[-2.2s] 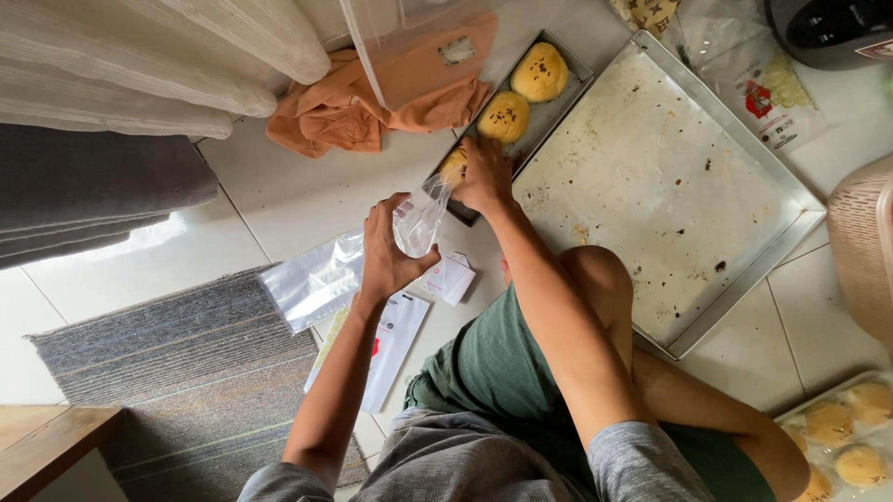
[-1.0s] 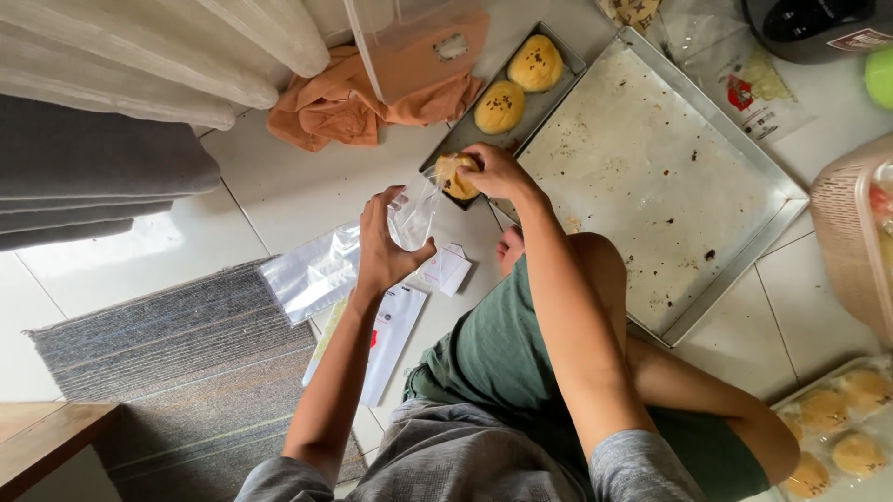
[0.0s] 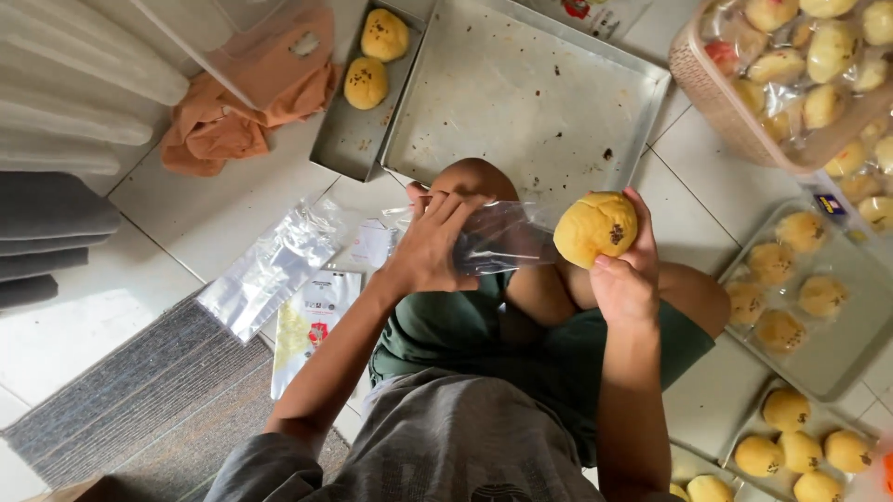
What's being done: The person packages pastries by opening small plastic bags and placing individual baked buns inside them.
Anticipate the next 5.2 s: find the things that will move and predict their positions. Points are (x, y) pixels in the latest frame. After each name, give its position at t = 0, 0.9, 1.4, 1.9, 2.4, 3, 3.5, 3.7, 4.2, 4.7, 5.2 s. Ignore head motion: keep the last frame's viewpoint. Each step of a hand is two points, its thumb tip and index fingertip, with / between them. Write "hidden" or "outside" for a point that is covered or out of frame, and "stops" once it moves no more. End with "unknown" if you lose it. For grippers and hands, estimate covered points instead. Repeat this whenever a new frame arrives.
golden bun with chocolate sprinkles: (596, 230) (560, 236) (524, 241) (534, 225) (606, 233) (631, 253) (490, 283) (489, 277) (517, 312) (505, 301) (454, 255)
small clear plastic bag: (500, 237) (498, 238) (486, 248) (509, 242) (587, 248) (653, 254) (516, 251) (504, 237) (499, 278) (507, 266) (453, 211)
left hand: (472, 284)/(490, 199) (480, 281)/(496, 199) (499, 222)/(494, 216) (497, 186)/(506, 194) (576, 183)/(589, 190) (625, 308)/(625, 219) (482, 267)/(479, 253) (451, 260)/(451, 251) (499, 318)/(472, 261) (495, 276)/(496, 271) (432, 178)/(431, 181)
right hand: (597, 260)/(629, 189) (548, 254)/(595, 217) (542, 251)/(551, 219) (578, 242)/(587, 202) (649, 275)/(663, 272) (663, 231)/(679, 241) (613, 213)/(626, 188) (546, 243)/(550, 223) (511, 246)/(523, 229) (524, 279)/(523, 260) (482, 233)/(481, 220)

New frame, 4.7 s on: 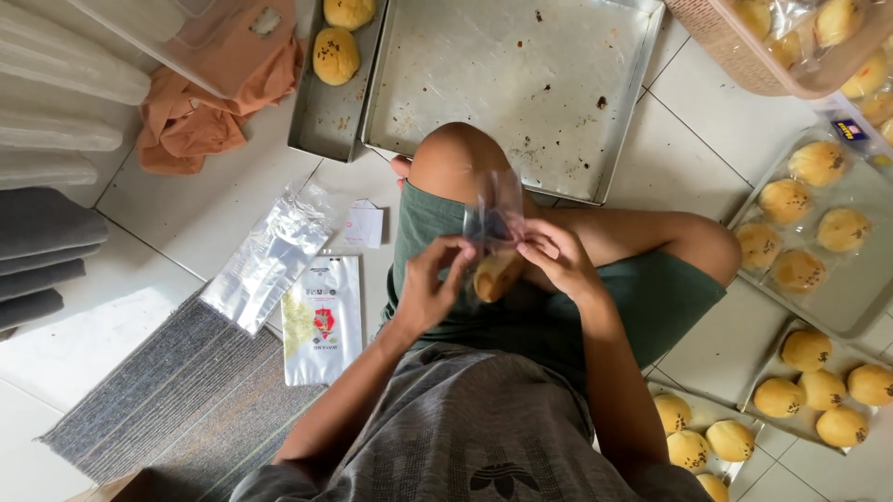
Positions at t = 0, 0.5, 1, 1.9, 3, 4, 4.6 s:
golden bun with chocolate sprinkles: (495, 275) (435, 233) (442, 229) (453, 233) (454, 234) (457, 227) (460, 216)
small clear plastic bag: (494, 237) (428, 186) (438, 188) (452, 202) (443, 229) (457, 215) (453, 204)
left hand: (479, 251)/(479, 246) (395, 155)/(396, 158) (387, 151)/(386, 162) (425, 169)/(426, 168) (460, 245)/(408, 178) (426, 186)/(437, 182) (451, 211)/(414, 151)
right hand: (516, 248)/(514, 228) (464, 205)/(462, 192) (476, 197)/(472, 193) (483, 178)/(483, 167) (482, 210)/(476, 217) (502, 200)/(495, 168) (503, 178)/(491, 199)

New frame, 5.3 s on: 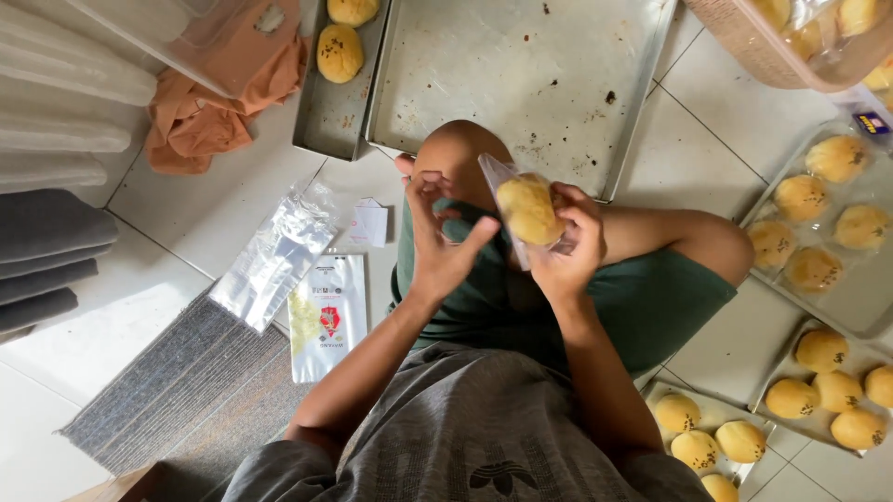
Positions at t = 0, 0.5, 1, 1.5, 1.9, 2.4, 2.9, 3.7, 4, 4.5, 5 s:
golden bun with chocolate sprinkles: (529, 209) (618, 224) (811, 324) (842, 297) outside (884, 199) stops
small clear plastic bag: (519, 211) (624, 221) (824, 320) (850, 297) outside (884, 197) stops
small clear plastic bag: hidden hidden hidden hidden hidden hidden hidden hidden (258, 295) (263, 291) (291, 237)
bun wrapped in clear plastic: (864, 227) (864, 227) (864, 227) (854, 219) (839, 243) (856, 240) stops
left hand: (497, 222)/(439, 174) (655, 252)/(632, 173) outside (888, 237)/outside (866, 247)/outside outside (708, 185)/(733, 137) (299, 300)/(236, 263) (297, 307)/(246, 269) (299, 306)/(251, 269) (337, 305)/(319, 287)
right hand: (517, 218)/(559, 215) (705, 285)/(720, 230) (846, 355)/(856, 337) outside outside outside (832, 176)/(862, 141) (275, 230)/(268, 221) (305, 244)/(299, 239) (311, 249)/(302, 246) (351, 221)/(346, 219)

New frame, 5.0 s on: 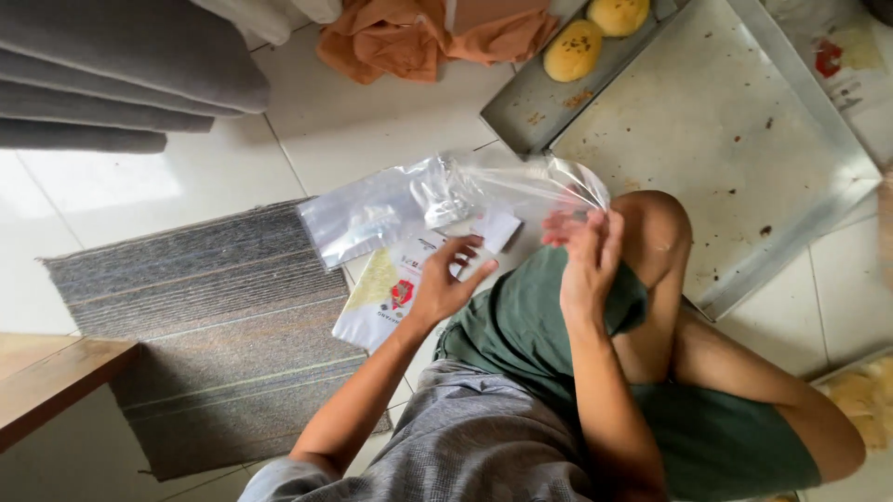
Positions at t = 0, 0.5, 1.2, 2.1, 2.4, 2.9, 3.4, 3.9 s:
small clear plastic bag: (523, 192) (642, 253) (686, 330) (675, 289) (673, 276) (667, 269) (660, 282) (654, 277)
left hand: (498, 269)/(483, 241) (617, 226)/(623, 229) (665, 361)/(686, 233) (669, 232)/(678, 227) (657, 235)/(657, 227) (648, 210)/(648, 212) (652, 228)/(651, 220) (637, 194)/(627, 193)
right hand: (601, 216)/(591, 210) (645, 354)/(668, 325) (697, 325)/(710, 303) (708, 307)/(693, 320) (692, 322)/(700, 313) (671, 329)/(698, 308) (682, 312)/(703, 327) (665, 327)/(700, 317)

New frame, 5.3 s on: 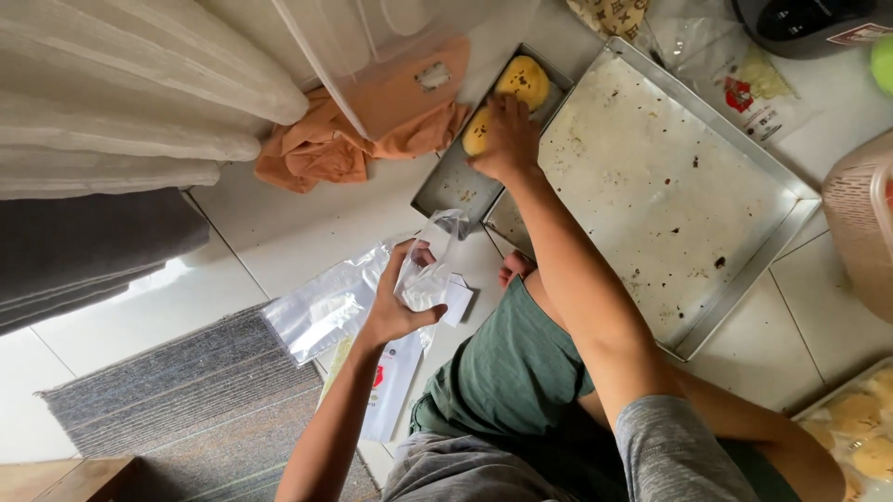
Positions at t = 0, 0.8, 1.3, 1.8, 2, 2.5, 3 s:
golden bun with chocolate sprinkles: (483, 134) (480, 133) (480, 135) (478, 142) (481, 156) (472, 190) (689, 364)
small clear plastic bag: (430, 261) (435, 264) (436, 263) (434, 263) (435, 262) (433, 275) (577, 357)
left hand: (441, 311)/(427, 248) (447, 309)/(431, 249) (448, 309)/(433, 248) (448, 307)/(432, 246) (447, 307)/(433, 246) (448, 320)/(430, 258) (541, 388)/(579, 328)
right hand: (474, 160)/(494, 96) (481, 158)/(487, 116) (479, 163)/(484, 112) (472, 168)/(480, 125) (480, 183)/(476, 131) (479, 203)/(471, 179) (711, 401)/(703, 341)

